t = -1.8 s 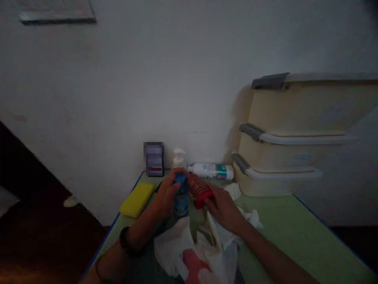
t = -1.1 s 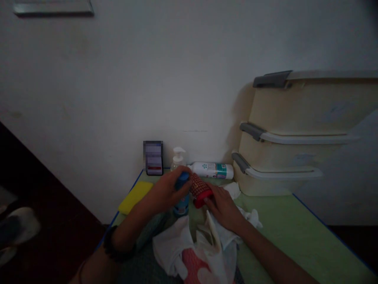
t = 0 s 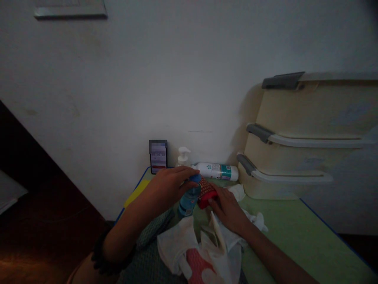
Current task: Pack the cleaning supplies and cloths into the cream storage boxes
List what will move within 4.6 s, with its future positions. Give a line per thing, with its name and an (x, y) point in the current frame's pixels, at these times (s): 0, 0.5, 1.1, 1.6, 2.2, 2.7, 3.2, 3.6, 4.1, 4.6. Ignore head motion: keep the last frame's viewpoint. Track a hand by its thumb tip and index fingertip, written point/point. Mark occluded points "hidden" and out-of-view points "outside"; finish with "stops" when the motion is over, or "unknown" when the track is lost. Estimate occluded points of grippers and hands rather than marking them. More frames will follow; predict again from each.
left hand: (194, 183)/(200, 174) (181, 181)/(190, 172) (187, 184)/(190, 173) (185, 184)/(189, 173) (196, 183)/(193, 183) (196, 182)/(195, 185) (196, 183)/(193, 183) (196, 183)/(193, 181) (196, 183)/(195, 183) (196, 182)/(195, 183)

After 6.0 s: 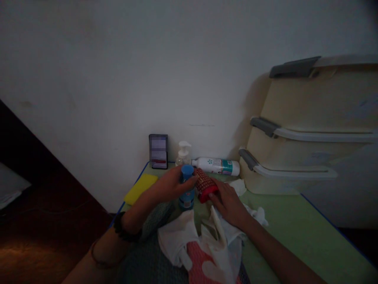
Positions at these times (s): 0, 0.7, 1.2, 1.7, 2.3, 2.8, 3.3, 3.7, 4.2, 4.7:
red patterned jar with red lid: (206, 185) (204, 185) (205, 185) (204, 184) (204, 184) (204, 184) (204, 184) (203, 184) (202, 185) (206, 193)
left hand: (197, 178)/(197, 177) (183, 187)/(195, 166) (181, 185)/(194, 166) (180, 176)/(189, 166) (181, 176)/(191, 167) (183, 176)/(190, 171) (182, 179)/(182, 180) (184, 178)/(191, 170) (188, 180)/(191, 167) (192, 181)/(193, 173)
right hand: (210, 194)/(210, 180) (210, 194)/(209, 180) (210, 194)/(209, 179) (211, 193)/(210, 179) (211, 194)/(210, 180) (211, 194)/(209, 180) (210, 194)/(208, 179) (210, 194)/(209, 179) (215, 191)/(213, 189) (227, 186)/(222, 180)

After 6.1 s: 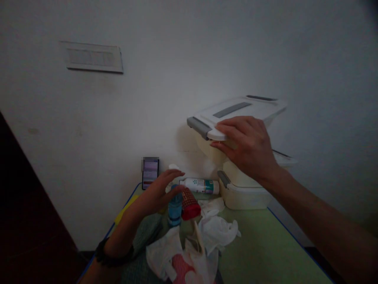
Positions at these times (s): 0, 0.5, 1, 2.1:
cream storage box with white lid and gray latches: (236, 128) (197, 150) (199, 161) (193, 162)
left hand: (183, 186)/(186, 175) (153, 155)/(167, 151) (163, 160)/(178, 154) (129, 156)/(162, 145)
right hand: (212, 144)/(215, 132) (180, 179)/(176, 168) (190, 192)/(183, 183) (225, 163)/(221, 156)

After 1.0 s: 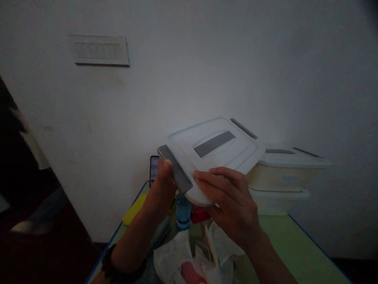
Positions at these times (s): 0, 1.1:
cream storage box with white lid and gray latches: (213, 159) (205, 160)
left hand: (171, 157)/(187, 151) (133, 152)/(170, 141)
right hand: (202, 196)/(195, 185) (245, 163)/(237, 154)

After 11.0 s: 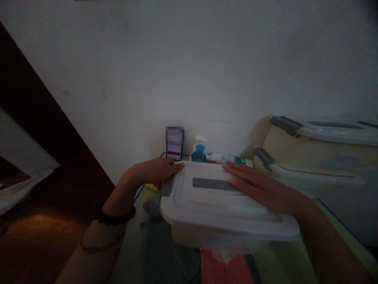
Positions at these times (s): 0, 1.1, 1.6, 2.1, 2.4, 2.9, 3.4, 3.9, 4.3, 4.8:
cream storage box with white lid and gray latches: (224, 206) (241, 206) (243, 204) (238, 204) (240, 204) (240, 204) (240, 204) (240, 203) (240, 202) (227, 204)
left hand: (187, 166)/(177, 177) (183, 200)/(205, 174) (188, 194)/(212, 171) (181, 189)/(199, 175) (182, 193)/(201, 176) (183, 193)/(198, 176) (183, 194)/(198, 176) (184, 190)/(191, 173) (182, 191)/(185, 174) (184, 173)/(175, 175)
right hand: (231, 182)/(224, 168) (245, 176)/(232, 165) (248, 174)/(234, 164) (244, 174)/(232, 164) (245, 174)/(233, 164) (245, 174)/(232, 164) (244, 174)/(232, 164) (245, 173)/(233, 163) (245, 174)/(233, 163) (235, 177)/(226, 165)

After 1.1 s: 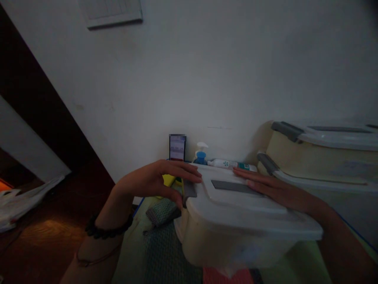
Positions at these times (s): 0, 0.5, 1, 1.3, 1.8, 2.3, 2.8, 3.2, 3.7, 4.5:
cream storage box with white lid and gray latches: (242, 215) (244, 213) (240, 213) (241, 213) (241, 213) (241, 213) (241, 212) (241, 211) (229, 213) (221, 226)
left hand: (183, 208)/(204, 183) (188, 202)/(210, 180) (181, 197)/(198, 183) (182, 201)/(200, 184) (183, 201)/(197, 184) (183, 202)/(197, 184) (184, 199)/(191, 181) (182, 200)/(185, 183) (184, 180)/(177, 183) (204, 208)/(204, 198)
right hand: (247, 184)/(234, 172) (249, 182)/(236, 171) (246, 182)/(234, 171) (247, 182)/(235, 171) (247, 181)/(234, 171) (246, 181)/(235, 171) (247, 181)/(235, 170) (247, 181)/(235, 170) (237, 184)/(228, 172) (217, 209)/(229, 206)

